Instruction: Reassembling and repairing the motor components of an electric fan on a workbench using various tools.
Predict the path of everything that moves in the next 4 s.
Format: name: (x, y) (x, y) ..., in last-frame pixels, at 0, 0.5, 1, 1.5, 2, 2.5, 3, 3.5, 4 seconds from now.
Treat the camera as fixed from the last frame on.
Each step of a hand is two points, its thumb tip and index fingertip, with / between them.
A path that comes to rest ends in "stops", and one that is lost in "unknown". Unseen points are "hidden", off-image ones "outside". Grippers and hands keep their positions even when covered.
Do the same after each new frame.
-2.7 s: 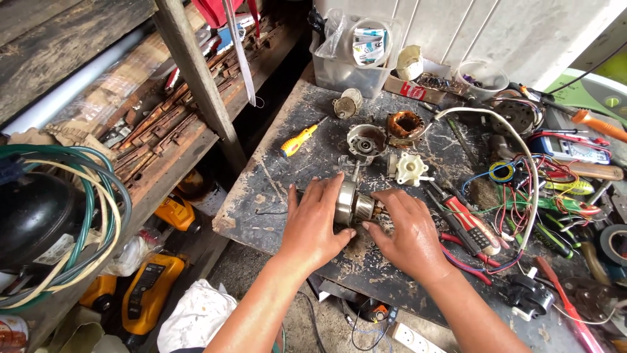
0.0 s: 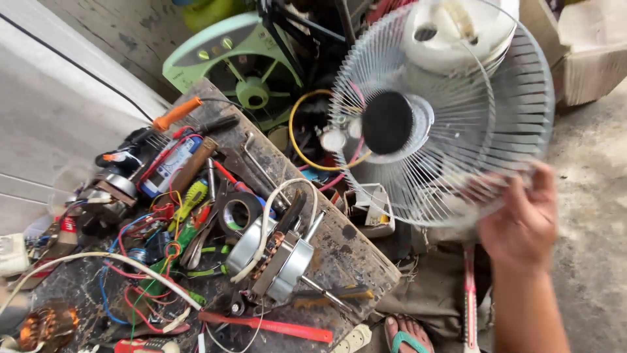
white wire fan grille: (416, 123) (312, 288) outside outside outside outside hidden outside outside

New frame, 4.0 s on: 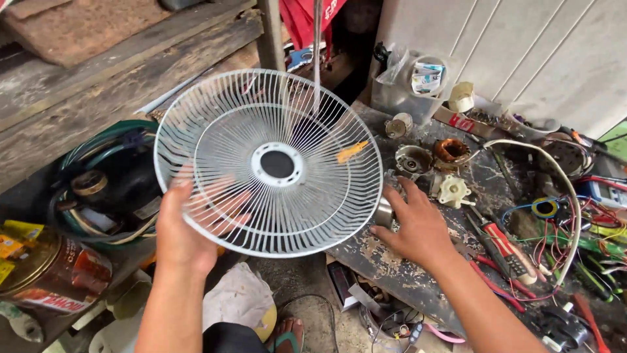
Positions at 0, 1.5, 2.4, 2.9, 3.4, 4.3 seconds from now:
motor rotor with shaft and metal housing: (384, 212) (455, 204) stops
white wire fan grille: (276, 164) (321, 194) (323, 201) (324, 201) (326, 206) (318, 206)
small round brass gear plate: (395, 128) (392, 124) (331, 154) stops
small round silver motor can: (403, 122) hidden (394, 115) (397, 110) (305, 168) (313, 154)
round metal motor end cover: (412, 160) (412, 160) (412, 160) (412, 160) (412, 160) (419, 134)
left hand: (189, 178)/(201, 166) (243, 192)/(256, 180) (243, 203)/(257, 191) (244, 200)/(259, 190) (246, 204)/(260, 193) (235, 204)/(252, 196)
right hand: (376, 230)/(381, 188) (399, 133)/(398, 118) (392, 128)/(388, 117) (396, 121)/(401, 105) (309, 186)/(302, 166) (412, 154)/(415, 111)

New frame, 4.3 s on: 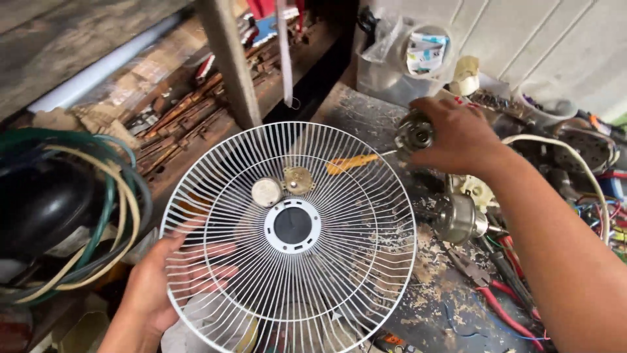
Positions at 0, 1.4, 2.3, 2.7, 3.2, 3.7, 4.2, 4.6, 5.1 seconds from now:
motor rotor with shaft and metal housing: (459, 219) (459, 219) (459, 219) (459, 219) (459, 219) (459, 219) (448, 225) (463, 232) (489, 244)
white wire fan grille: (292, 226) (294, 224) (296, 225) (302, 213) (319, 211) (319, 206) (340, 161) (358, 147) (366, 126)
round metal motor end cover: (415, 134) (323, 163) stops
flat forked metal bracket: hidden (342, 218) (267, 240) stops
copper-wound stator: (453, 148) (453, 148) (446, 143) (448, 145) (385, 132) (408, 98) stops
yellow tester screwdriver: (351, 163) (351, 163) (351, 163) (351, 163) (351, 163) (351, 163) (351, 163) (351, 163) (324, 225)
white power cord with colored leads: (578, 159) (578, 159) (578, 159) (578, 159) (500, 164) (448, 146) stops
left hand: (180, 235)/(207, 218) (183, 239)/(210, 220) (186, 236)/(213, 218) (188, 229)/(214, 210) (218, 228)/(238, 209) (227, 236)/(241, 207) (228, 181)/(251, 173) (246, 156)/(271, 156) (248, 131)/(275, 134)
right hand: (407, 161)/(409, 103) (345, 224)/(350, 228) (424, 138)/(439, 113) (430, 156)/(448, 137) (385, 169)/(374, 128) (414, 168)/(394, 122) (430, 252)/(439, 193) (419, 271)/(423, 214) (343, 216)/(330, 208)

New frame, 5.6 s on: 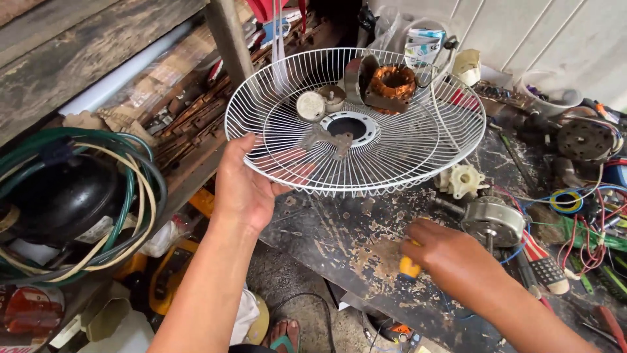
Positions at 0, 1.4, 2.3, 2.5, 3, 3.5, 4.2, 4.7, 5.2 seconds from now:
white wire fan grille: (348, 127) (351, 150) (346, 152) (345, 152) (346, 151) (364, 151) (356, 149) (350, 149) (355, 153)
cream plastic gearbox: (462, 180) (502, 164) (509, 146) (483, 137) (420, 148) stops
black rotary fan switch: outside outside outside outside outside outside (470, 184) (355, 149) (355, 149)
yellow tester screwdriver: (410, 265) (443, 256) stops
left hand: (252, 138)/(265, 138) (286, 167)/(290, 161) (293, 185)/(271, 175) (292, 184)/(272, 175) (295, 184)/(293, 169) (293, 197)/(301, 192) (303, 185)/(306, 181) (304, 184)/(283, 179) (317, 179)/(297, 138)
right hand: (430, 258)/(419, 259) (414, 217)/(453, 181) (490, 173)/(510, 132) (468, 164)/(483, 114) (467, 169)/(472, 124) outside/(620, 323) (466, 211)/(466, 165) (371, 148)/(378, 108) (469, 215)/(483, 188)

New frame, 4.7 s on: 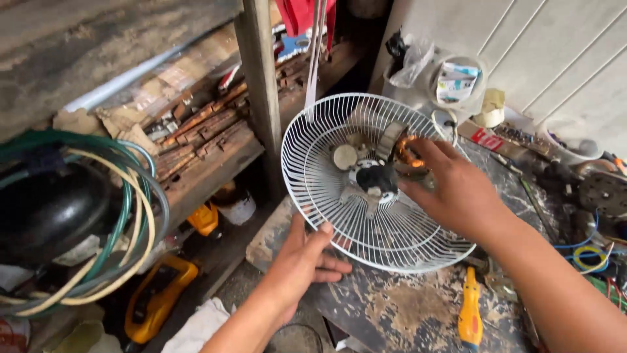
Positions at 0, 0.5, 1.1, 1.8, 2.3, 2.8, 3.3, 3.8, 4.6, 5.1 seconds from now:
motor rotor with shaft and metal housing: (498, 279) (510, 272) (510, 279) (517, 285) (588, 276) outside (465, 342) (454, 343) (397, 322) (391, 318)
black rotary fan switch: (374, 178) (374, 178) (374, 178) (349, 185) (346, 189) (342, 193) stops
yellow tester screwdriver: (470, 309) (470, 309) (470, 309) (470, 309) (470, 309) (470, 309) (470, 309) (470, 309) (504, 284) outside
white power cord with colored leads: (471, 180) (471, 180) (471, 180) (471, 180) (471, 180) (471, 180) (471, 180) (471, 180) (488, 193) (509, 196)
left hand: (329, 222)/(299, 208) (347, 220)/(327, 170) (363, 159)/(365, 163) (368, 210)/(358, 167) (425, 240)/(415, 193) outside (460, 339)/(458, 314) (456, 347)/(432, 300) (383, 314)/(389, 289) (384, 316)/(384, 282)
right hand: (401, 186)/(412, 143) (499, 269)/(511, 238) (507, 290)/(510, 257) (518, 303)/(517, 270) (599, 298)/(609, 262) outside outside outside (535, 331)/(502, 292) outside

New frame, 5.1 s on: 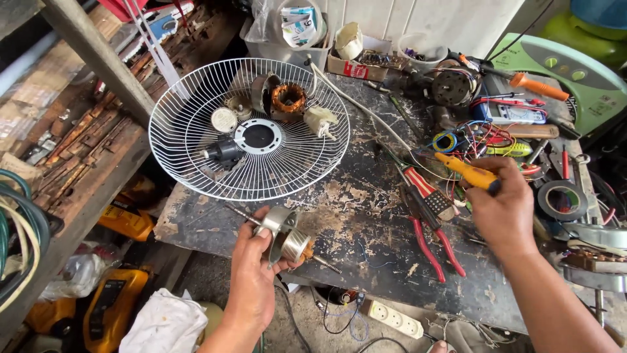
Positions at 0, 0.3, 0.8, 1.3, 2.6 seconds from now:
motor rotor with shaft and metal housing: (284, 237) (297, 232) (301, 232) (290, 235) (301, 231)
yellow tester screwdriver: (467, 172) (458, 180) (457, 191) (444, 184) (457, 238)
flag-patterned screwdriver: (428, 194) (428, 194) (428, 194) (428, 185) (460, 224)
bundle of red and yellow wires: (485, 145) (485, 145) (485, 145) (485, 145) (495, 178)
left hand: (266, 235)/(271, 211) (285, 237)/(281, 208) (290, 238)/(277, 224) (281, 238)/(244, 208) (290, 231)/(245, 207)
right hand: (473, 192)/(474, 166) (466, 194)/(484, 181) (457, 210)/(489, 168) (431, 206)/(447, 170) (456, 260)/(470, 221)

